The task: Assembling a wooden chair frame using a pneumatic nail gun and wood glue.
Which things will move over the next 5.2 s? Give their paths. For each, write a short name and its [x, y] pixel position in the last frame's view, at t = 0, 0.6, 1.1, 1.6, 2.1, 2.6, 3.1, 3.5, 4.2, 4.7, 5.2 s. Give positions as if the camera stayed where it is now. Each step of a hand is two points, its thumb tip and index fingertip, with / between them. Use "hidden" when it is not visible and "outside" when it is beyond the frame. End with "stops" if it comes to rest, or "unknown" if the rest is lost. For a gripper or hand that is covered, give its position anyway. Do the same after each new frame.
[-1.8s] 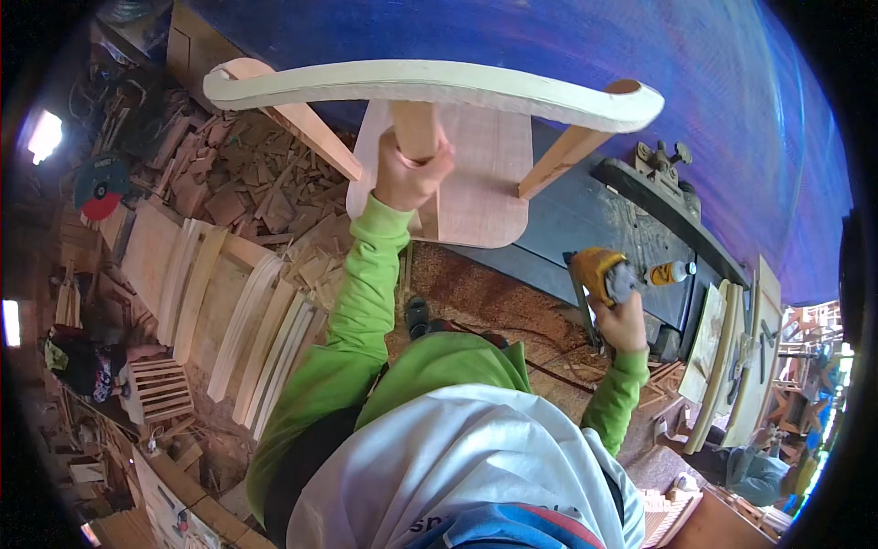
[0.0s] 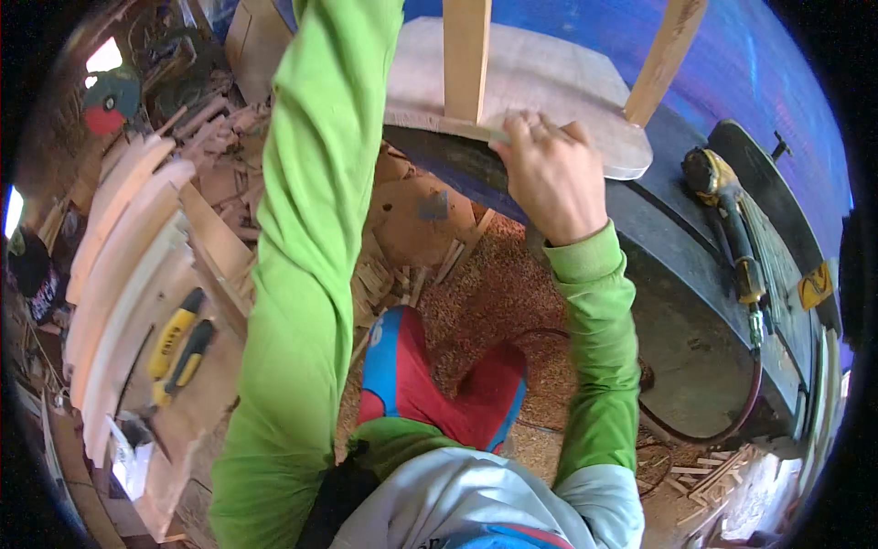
wooden chair frame: [501, 75] [497, 75] [491, 89] [505, 88] [506, 86] [497, 81] [531, 36] [545, 18] [518, 52] [506, 78] [499, 77]
right hand: [504, 135]/[514, 126] [515, 137]/[524, 114] [521, 128]/[529, 117] [546, 176]/[547, 149] [544, 183]/[547, 154] [542, 185]/[543, 149] [492, 170]/[515, 153] [495, 166]/[521, 144] [496, 173]/[514, 150] [502, 164]/[517, 143] [507, 161]/[521, 141]

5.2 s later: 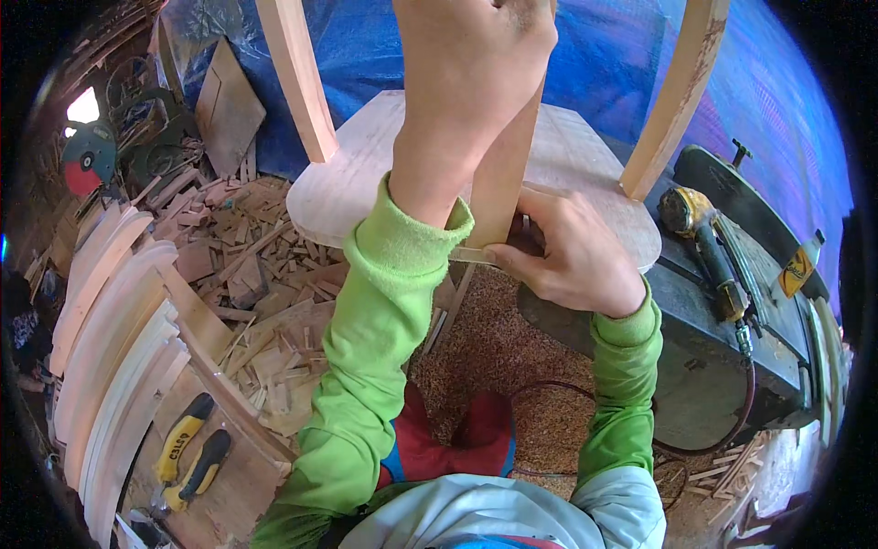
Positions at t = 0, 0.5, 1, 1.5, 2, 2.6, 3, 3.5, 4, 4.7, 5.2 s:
wooden chair frame: [501, 172] [519, 168] [523, 192] [503, 190] [489, 187] [450, 186] [457, 186] [458, 193] [455, 195] [468, 201] [466, 200]
yellow pneumatic nail gun: [704, 240] [704, 240] [699, 226] [708, 497] [502, 348] [461, 314] [452, 312] [455, 318] [449, 317] [441, 318] [445, 309]
right hand: [504, 250]/[515, 227] [500, 273]/[512, 213] [699, 245]/[716, 235] [646, 457]/[680, 423] [472, 362]/[460, 325] [436, 339]/[413, 288] [430, 340]/[406, 288] [429, 342]/[398, 302] [432, 345]/[403, 298] [423, 348]/[393, 301] [428, 340]/[402, 298]

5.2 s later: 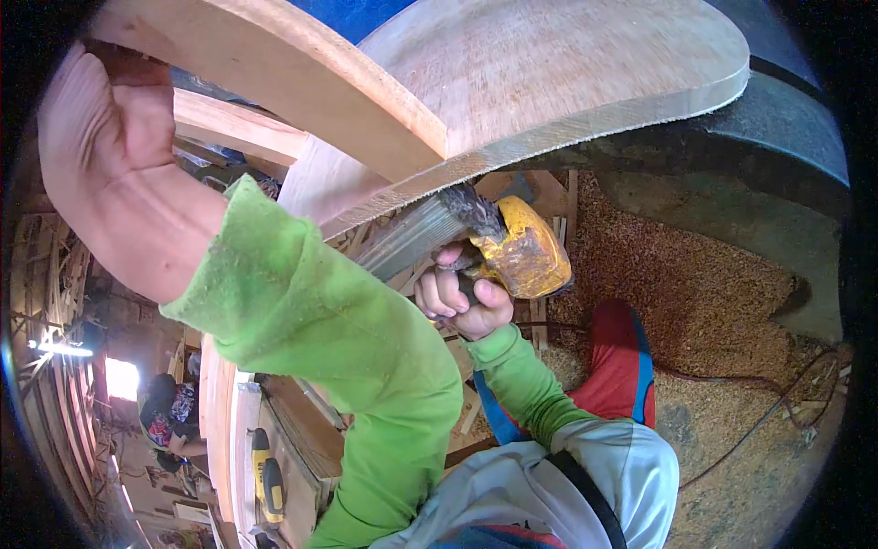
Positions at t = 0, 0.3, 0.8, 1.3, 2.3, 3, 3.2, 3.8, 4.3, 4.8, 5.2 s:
wooden chair frame: [446, 103] [440, 94] [449, 91] [439, 88] [424, 71] outside hidden hidden hidden hidden hidden
yellow pneumatic nail gun: [501, 244] [503, 243] [502, 246] [506, 242] [566, 265] hidden hidden hidden hidden hidden hidden
right hand: [492, 290]/[437, 254] [493, 289]/[436, 254] [497, 288]/[440, 256] [506, 284]/[451, 254] [574, 301]/[524, 246] unknown

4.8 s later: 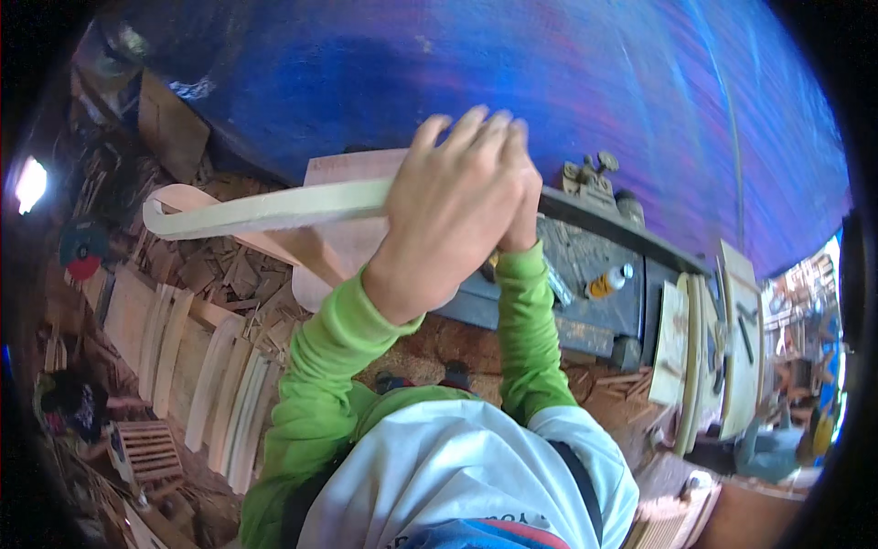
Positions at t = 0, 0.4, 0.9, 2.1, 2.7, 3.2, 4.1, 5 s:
wooden chair frame: [350, 226] [313, 227] [285, 230] [422, 245] [427, 244] [432, 257] [430, 271] [314, 235]
yellow pneumatic nail gun: [551, 281] [551, 281] [551, 281] [508, 267] [505, 272] [549, 271] [556, 260] [565, 263]
left hand: [516, 169]/[514, 123] [478, 170]/[480, 132] [473, 167]/[470, 137] [470, 164]/[462, 148] [473, 167]/[470, 145] [478, 158]/[472, 137] [487, 166]/[485, 141] [487, 161]/[482, 139]
right hand: [472, 163]/[491, 127] [446, 174]/[473, 129] [436, 178]/[464, 136] [497, 286]/[519, 253] [508, 286]/[514, 262] [522, 278]/[528, 250] [536, 288]/[539, 249] [549, 275]/[562, 218]

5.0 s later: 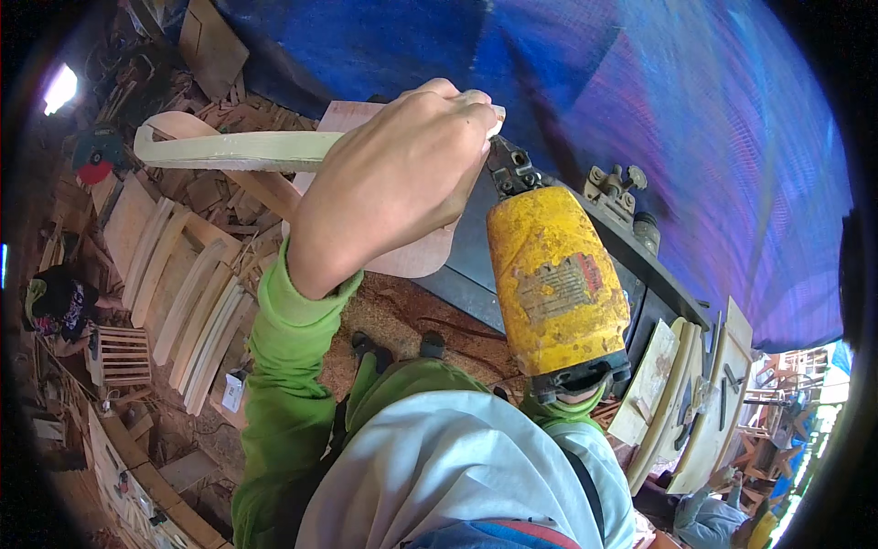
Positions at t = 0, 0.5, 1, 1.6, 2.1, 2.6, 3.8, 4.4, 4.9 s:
wooden chair frame: [309, 172] [338, 178] [339, 163] [387, 223] [375, 253] stops
yellow pneumatic nail gun: [553, 274] [574, 262] [587, 263] [579, 261] [623, 307] [610, 305] [335, 328] [406, 403] [356, 417]
left hand: [489, 136]/[493, 111] [497, 150]/[506, 123] [497, 146]/[504, 111] [467, 152]/[486, 105] [424, 171]/[430, 154] [465, 311]/[435, 260] [311, 375]/[293, 360] [246, 409]/[227, 389] [238, 402]/[228, 388]
right hand: [526, 282]/[561, 225] [517, 295]/[555, 244] [536, 294]/[555, 265] [530, 290]/[544, 262] [604, 347]/[603, 280] [599, 341]/[589, 276] [324, 346]/[328, 309] [388, 432]/[412, 404] [341, 431]/[352, 410]

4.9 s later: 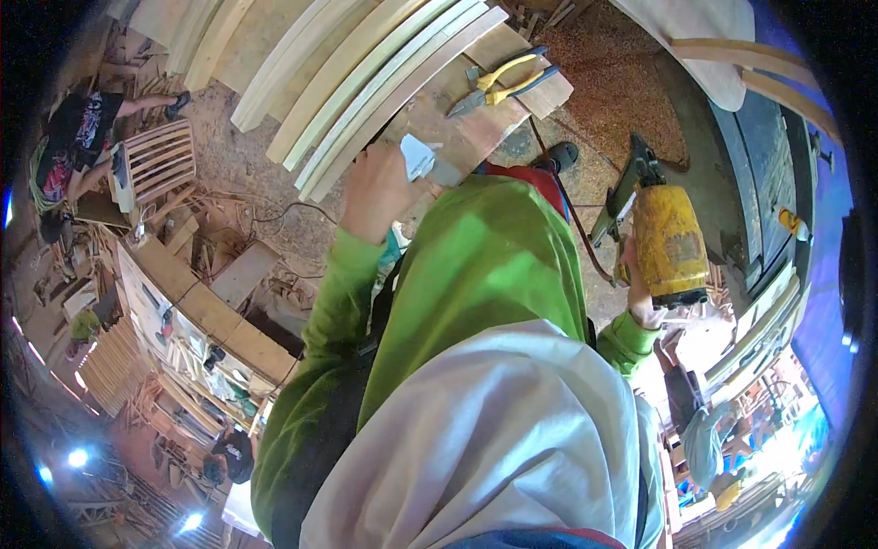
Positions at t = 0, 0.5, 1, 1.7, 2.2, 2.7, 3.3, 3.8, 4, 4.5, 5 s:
yellow pneumatic nail gun: [663, 236] [654, 238] [645, 239] [640, 243] [653, 256] [718, 286] [725, 274] [716, 262] [714, 254] [710, 242] [718, 238]
small white nail box: [414, 158] [416, 162] [411, 203] [401, 137] [394, 141] [401, 151] stops
strip of brad nails: hidden hidden hidden hidden [442, 151] [468, 174] [651, 153] [608, 109] [630, 124] [655, 147] hidden
left hand: [419, 182]/[397, 159] [426, 139]/[428, 151] [422, 201]/[408, 193] [413, 165]/[401, 143] [436, 171]/[422, 157] [465, 176]/[462, 163] [646, 142]/[657, 138] [611, 106]/[640, 123] [640, 141]/[651, 119] [659, 169]/[668, 113] [662, 178]/[652, 91]
right hand: [625, 247]/[658, 226] [612, 249]/[638, 228] [605, 248]/[640, 227] [600, 249]/[636, 226] [612, 262]/[649, 242] [707, 297]/[725, 252] [709, 286]/[733, 230] [698, 267]/[721, 221] [687, 253]/[710, 211] [667, 237]/[695, 198] [686, 239]/[707, 197]

